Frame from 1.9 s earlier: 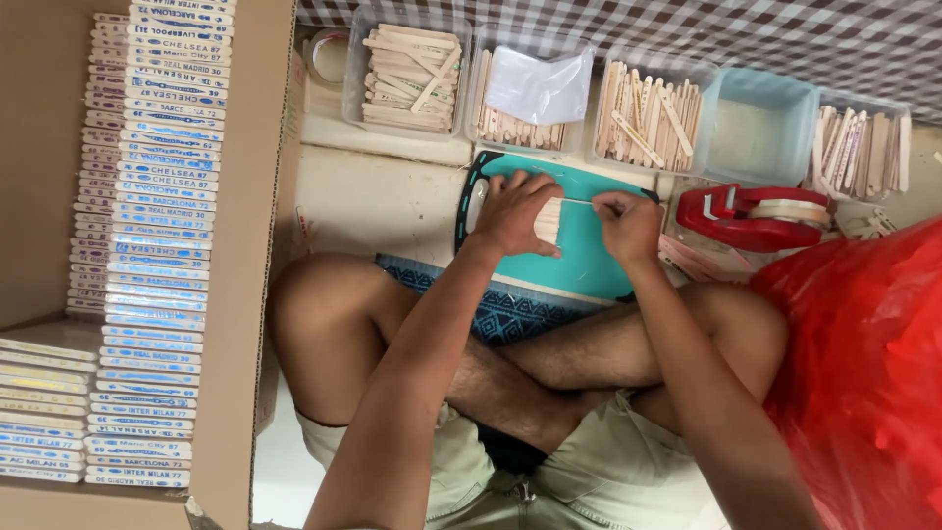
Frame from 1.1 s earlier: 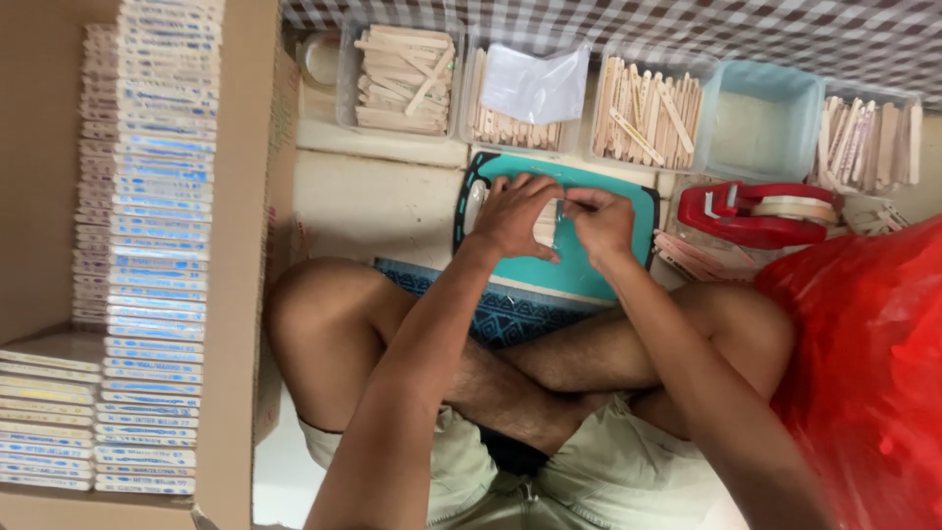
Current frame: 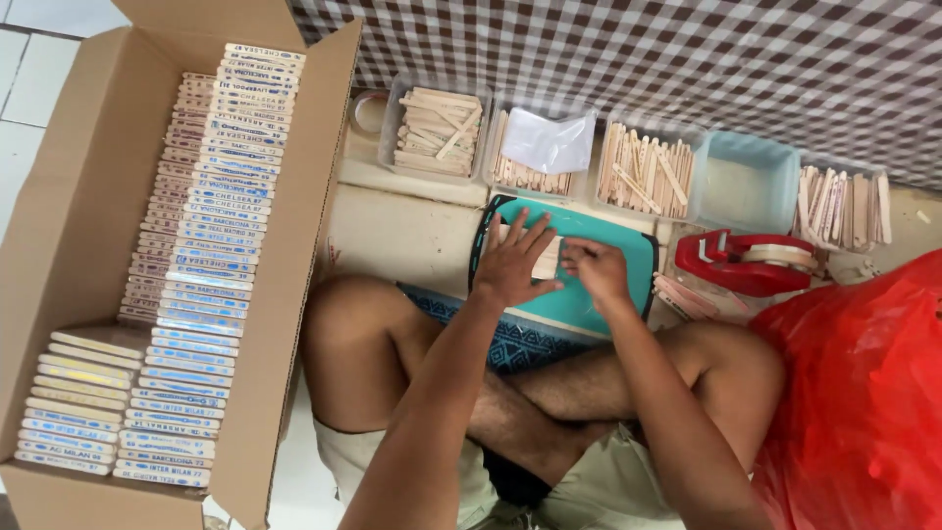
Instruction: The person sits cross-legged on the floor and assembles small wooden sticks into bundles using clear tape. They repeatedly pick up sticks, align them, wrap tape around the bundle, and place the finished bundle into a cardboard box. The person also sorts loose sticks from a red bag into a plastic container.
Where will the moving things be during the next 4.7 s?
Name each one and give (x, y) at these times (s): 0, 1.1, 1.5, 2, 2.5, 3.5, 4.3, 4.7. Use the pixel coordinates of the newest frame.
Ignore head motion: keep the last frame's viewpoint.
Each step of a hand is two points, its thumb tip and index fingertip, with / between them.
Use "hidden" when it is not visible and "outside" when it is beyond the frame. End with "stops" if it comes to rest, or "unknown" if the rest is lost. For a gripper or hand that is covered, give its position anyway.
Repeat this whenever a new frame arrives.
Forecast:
clear packet of wooden sticks: (546, 258) (555, 259) (565, 270) (550, 276) (543, 279) (564, 253) (570, 226) (570, 231)
left hand: (563, 283)/(555, 230) (550, 293)/(550, 235) (573, 294)/(563, 245) (554, 230)/(554, 233) (550, 228)/(548, 227) (559, 232)/(553, 212) (554, 215)/(558, 207) (554, 209)/(562, 204)
right hand: (573, 248)/(567, 239) (585, 225)/(580, 235) (579, 234)/(580, 243) (576, 247)/(570, 256) (572, 241)/(562, 257) (590, 237)/(612, 227) (594, 226)/(606, 230) (596, 217)/(604, 214)

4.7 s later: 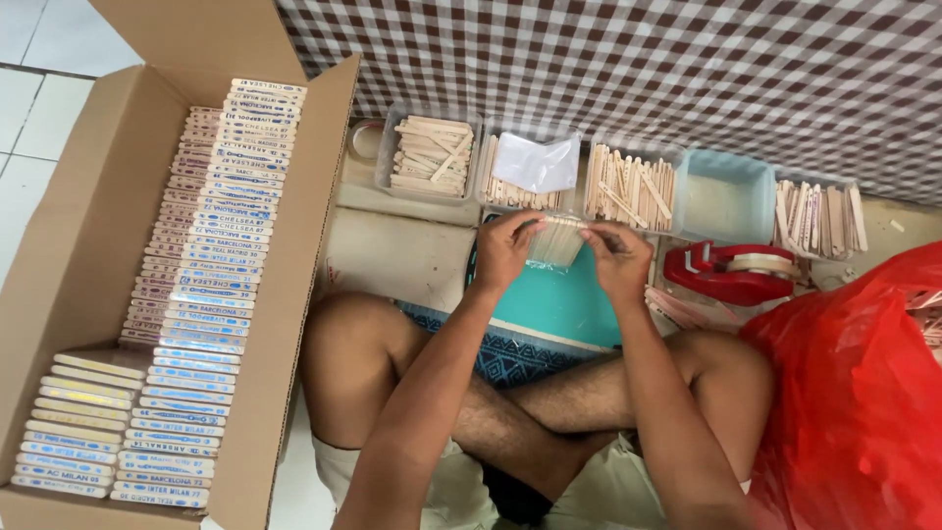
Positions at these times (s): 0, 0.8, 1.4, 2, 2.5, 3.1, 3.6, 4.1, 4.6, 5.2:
strip of clear tape: hidden hidden hidden hidden hidden (710, 255) (713, 251) (686, 255) (569, 255) (566, 252)
left hand: (540, 222)/(547, 217) (540, 221)/(543, 215) (540, 224)/(554, 218) (541, 231)/(552, 228) (551, 228)/(551, 216) (554, 233)/(558, 229) (552, 237)/(557, 233) (552, 235)/(558, 231) (557, 244)/(567, 231) (559, 242)/(575, 236)
right hand: (580, 228)/(588, 225) (581, 228)/(589, 223) (582, 232)/(579, 221) (584, 238)/(576, 237) (586, 235)/(576, 236) (710, 257)/(702, 257) (711, 245)/(711, 247) (685, 246)/(673, 261) (573, 255)/(572, 252) (569, 249)/(570, 247)

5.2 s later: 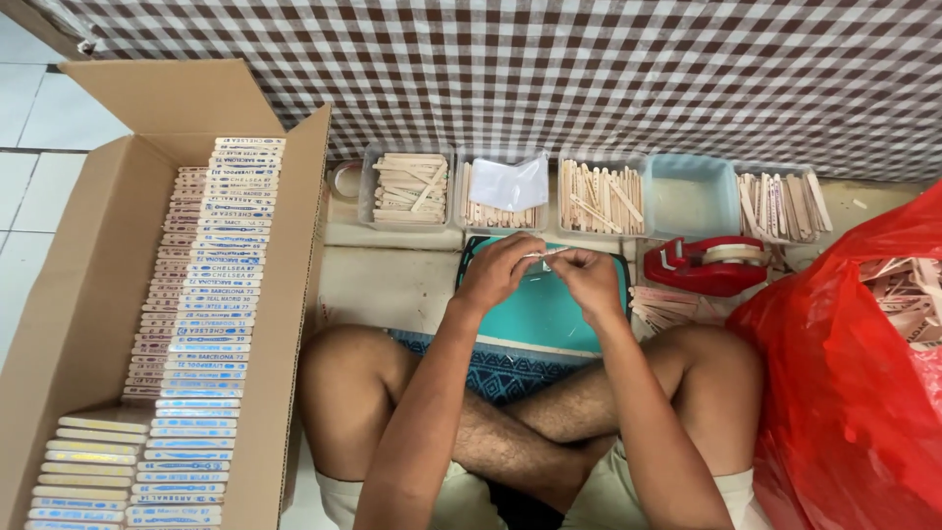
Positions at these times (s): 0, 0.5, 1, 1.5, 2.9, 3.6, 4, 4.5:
clear packet of wooden sticks: (540, 262) (546, 260) (543, 256) (546, 264) (139, 413) hidden hidden hidden
left hand: (534, 255)/(548, 247) (536, 255)/(549, 250) (531, 262)/(549, 245) (537, 267)/(548, 257) (515, 184)/(518, 183) (452, 244)/(447, 238) (447, 268)/(447, 258) (466, 233)/(468, 229)
right hand: (547, 260)/(548, 259) (552, 266)/(550, 259) (546, 269)/(545, 260) (542, 271)/(567, 255) (165, 433)/(152, 434) (651, 259)/(647, 239) outside outside

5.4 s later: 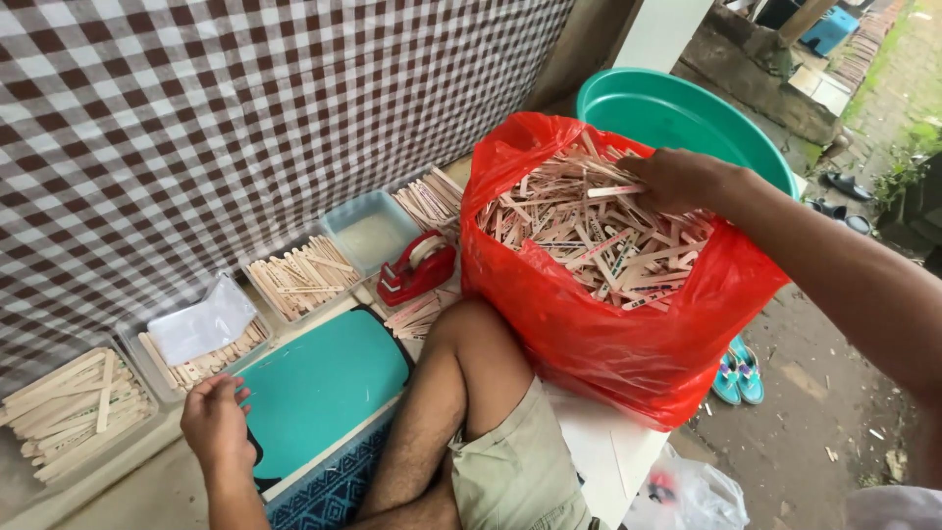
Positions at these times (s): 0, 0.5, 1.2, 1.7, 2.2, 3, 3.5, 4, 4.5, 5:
large handful of loose wooden sticks: (648, 191) (645, 124) (318, 347) (142, 525) (154, 485) (124, 511) stops
left hand: (230, 382)/(227, 378) (226, 386)/(226, 378) (15, 446)/outside outside (130, 456)/(74, 445) (282, 445)/(267, 435) (283, 429)/(276, 414) (71, 472)/(67, 466) (35, 477)/(19, 481) outside
right hand: (633, 200)/(620, 181) (667, 192)/(659, 126) (411, 350)/(378, 332) (164, 525)/outside (236, 437)/(209, 397) (406, 334)/(401, 308) (414, 333)/(406, 314) (300, 382)/(278, 364) outside outside/(68, 527)

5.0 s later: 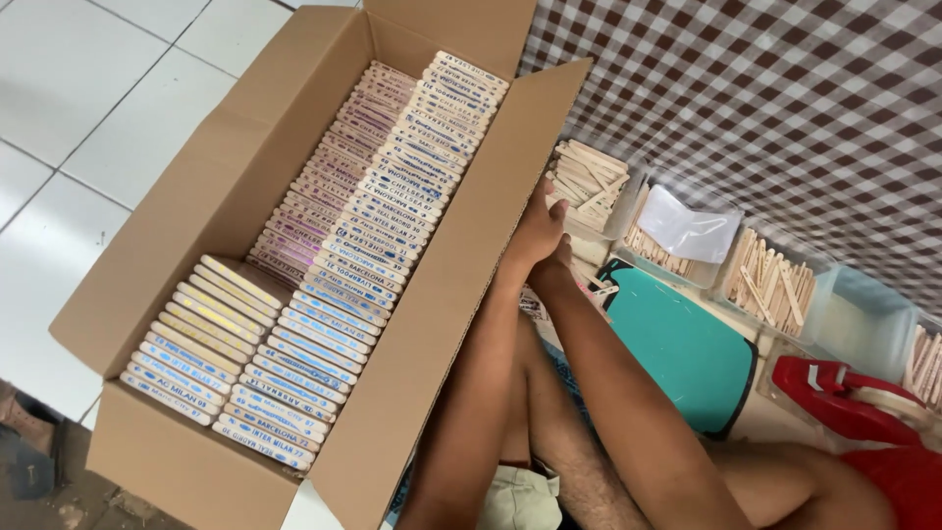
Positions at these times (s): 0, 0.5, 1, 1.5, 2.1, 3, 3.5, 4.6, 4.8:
bunch of wooden sticks: hidden hidden (639, 270) (798, 355) (736, 375) (736, 363) (726, 342) (701, 366) (640, 376)
few stray wooden sticks: hidden hidden hidden hidden hidden (687, 432) (661, 397) (700, 449) (658, 346)
left hand: (563, 200)/(548, 184) (571, 211)/(556, 185) (629, 221)/(589, 186) (712, 336)/(694, 342) (697, 334)/(687, 324) (754, 375)/(713, 322) (638, 384)/(638, 365) (668, 445)/(669, 433) (645, 361)/(621, 331)
right hand: (504, 285)/(514, 251) (504, 278)/(517, 255) (618, 299)/(635, 263) (762, 358)/(825, 340) (716, 373)/(727, 348) (710, 356)/(711, 351) (691, 331)/(709, 332) (682, 379)/(691, 371) (629, 408)/(633, 378)

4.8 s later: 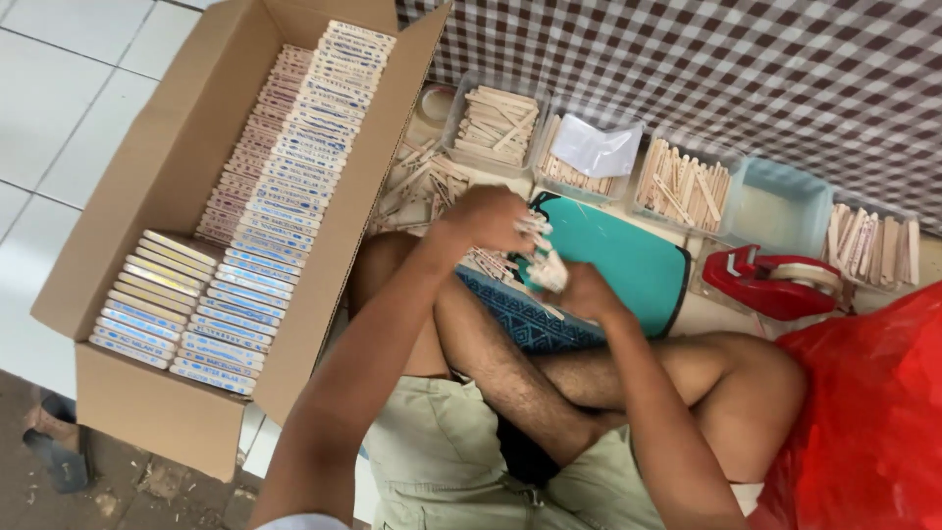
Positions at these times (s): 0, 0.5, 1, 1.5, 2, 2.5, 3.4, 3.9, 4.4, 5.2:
bunch of wooden sticks: (548, 271) (539, 281) (600, 246) (570, 245) (564, 250) (592, 222) (600, 229) (600, 244) (606, 236) hidden
small bunch of wooden sticks: hidden (533, 225) (551, 205) (535, 178) (482, 131) (533, 189) hidden hidden hidden hidden
left hand: (532, 247)/(516, 229) (540, 210)/(523, 222) (535, 217)/(545, 197) (543, 195)/(530, 176) (501, 139)/(492, 140) (551, 171)/(549, 181) (590, 199)/(608, 188) (615, 206)/(614, 211) (624, 210)/(629, 175) (636, 235)/(621, 213)
right hand: (538, 298)/(545, 276) (536, 304)/(535, 286) (566, 265)/(579, 260) (538, 264)/(541, 258) (534, 264)/(542, 263) (542, 235)/(564, 232) (575, 233)/(582, 226) (563, 246)/(576, 232) (568, 233)/(579, 223) (572, 248)/(584, 242)

